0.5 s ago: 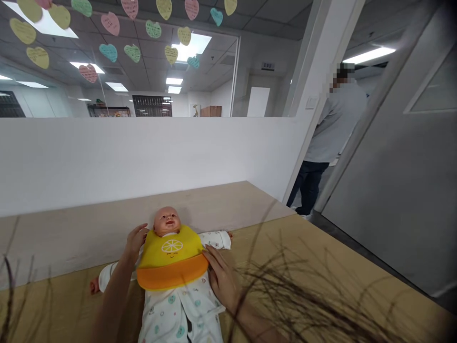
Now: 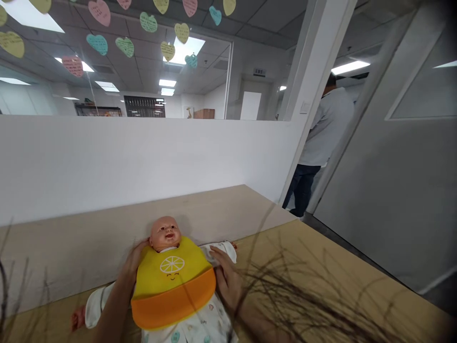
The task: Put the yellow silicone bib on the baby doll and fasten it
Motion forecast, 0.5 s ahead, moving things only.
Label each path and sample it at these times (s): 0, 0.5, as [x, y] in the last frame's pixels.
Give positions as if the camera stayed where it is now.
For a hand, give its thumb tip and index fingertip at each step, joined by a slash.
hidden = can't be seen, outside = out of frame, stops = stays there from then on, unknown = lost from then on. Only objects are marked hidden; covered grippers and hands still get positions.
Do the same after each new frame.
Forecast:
right hand: [219, 267]/[208, 252] [179, 234]/[175, 231]

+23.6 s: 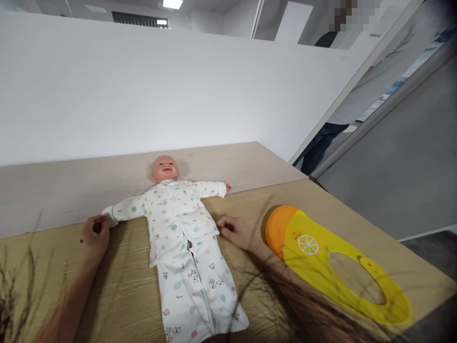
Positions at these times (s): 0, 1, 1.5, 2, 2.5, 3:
left hand: [107, 220]/[105, 216] [108, 221]/[107, 218] [130, 227]/[130, 226] [132, 224]/[135, 216] [136, 219]/[137, 213] [137, 213]/[137, 209]
right hand: [221, 228]/[221, 229] [224, 190]/[224, 192] [209, 205]/[211, 207] [200, 212]/[203, 215] [202, 208]/[199, 205] [201, 202]/[198, 201]

